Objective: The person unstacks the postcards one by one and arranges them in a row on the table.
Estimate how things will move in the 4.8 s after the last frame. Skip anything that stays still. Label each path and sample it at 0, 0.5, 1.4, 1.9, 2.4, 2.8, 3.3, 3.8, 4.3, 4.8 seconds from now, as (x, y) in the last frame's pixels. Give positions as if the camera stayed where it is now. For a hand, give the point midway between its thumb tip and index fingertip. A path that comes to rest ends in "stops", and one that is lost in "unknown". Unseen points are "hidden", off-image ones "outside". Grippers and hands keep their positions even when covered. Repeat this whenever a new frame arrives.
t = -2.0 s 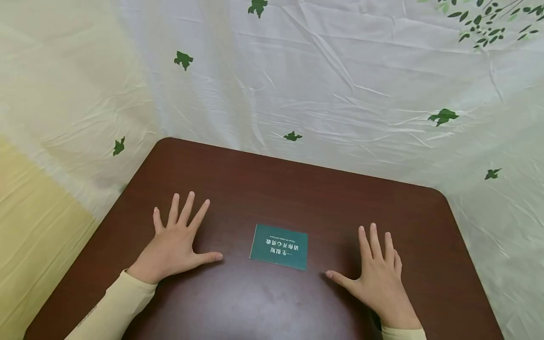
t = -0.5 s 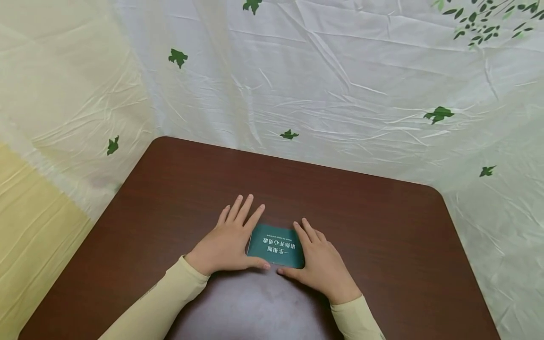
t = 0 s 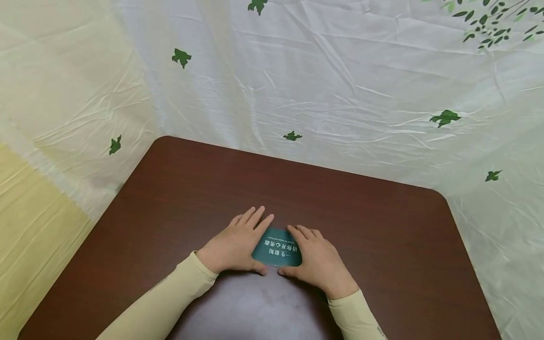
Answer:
teal postcard with two lines of white text: (280, 247) (279, 248) (279, 249) (279, 248) (280, 246) (262, 230) (221, 204) (208, 198) stops
left hand: (279, 241) (278, 242) (279, 243) (279, 243) (277, 240) (259, 224) (223, 198) (211, 192) stops
right hand: (292, 245) (295, 246) (296, 250) (297, 250) (296, 247) (277, 233) (243, 207) (229, 199) (227, 199) (235, 197)

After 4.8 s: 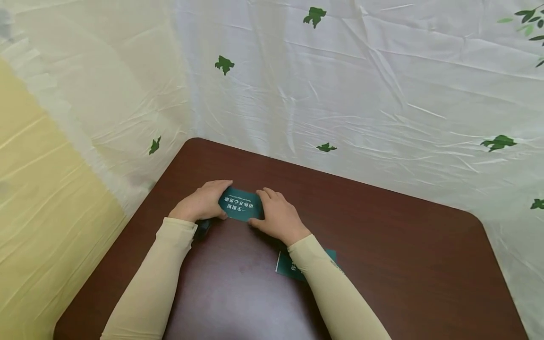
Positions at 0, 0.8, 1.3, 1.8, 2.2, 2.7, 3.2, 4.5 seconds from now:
teal postcard with three lines of white text: (292, 264) (292, 264) (304, 265) (303, 265) (302, 261) (292, 234) (285, 218) (282, 218)
left hand: (240, 197) (307, 257) (304, 258) (303, 259) (302, 252) (293, 227) (285, 212) (281, 211)
right hand: (263, 205) (324, 265) (324, 266) (323, 268) (321, 262) (312, 237) (304, 220) unknown

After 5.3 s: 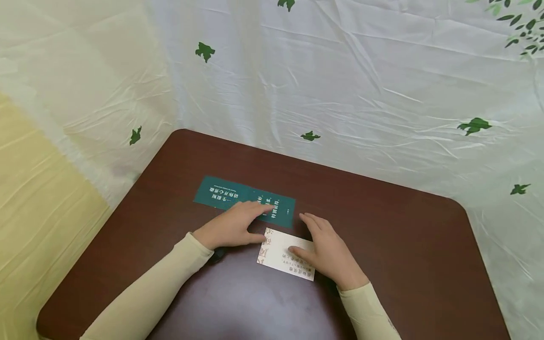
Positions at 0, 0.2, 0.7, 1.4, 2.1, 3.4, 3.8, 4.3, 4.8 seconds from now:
white postcard with red print: (286, 254) (286, 254) (294, 254) (294, 254) (297, 252) (329, 221) stops
left hand: (280, 221) (284, 239) (286, 248) (285, 246) (287, 241) (316, 216) stops
right hand: (303, 230) (305, 246) (309, 254) (309, 254) (312, 249) (339, 225) stops

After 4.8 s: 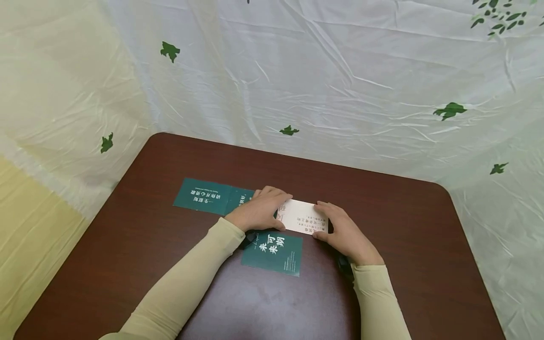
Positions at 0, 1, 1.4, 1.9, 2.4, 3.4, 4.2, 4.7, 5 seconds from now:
teal postcard with four large white characters: (273, 251) (273, 251) (272, 252) (273, 252) (283, 251) (354, 233) (362, 231) stops
left hand: (299, 211) (271, 246) (271, 248) (270, 247) (282, 241) (344, 225) (351, 223) (350, 223) (336, 219)
right hand: (323, 218) (293, 252) (294, 253) (293, 254) (303, 250) (365, 230) (372, 228) (372, 228) (369, 223)

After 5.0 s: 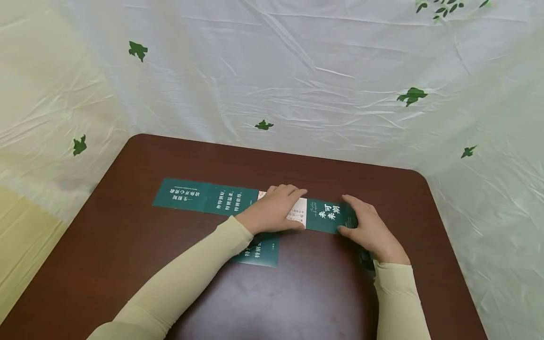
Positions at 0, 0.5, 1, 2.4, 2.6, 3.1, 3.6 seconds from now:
teal postcard with three lines of white text: (258, 250) (258, 250) (250, 246) (283, 240) (307, 233) (359, 222) (382, 225)
left hand: (313, 209) (258, 232) (248, 243) (277, 235) (302, 226) (354, 216) (378, 219)
right hand: (347, 211) (279, 236) (271, 247) (301, 240) (325, 233) (375, 222) (396, 225)

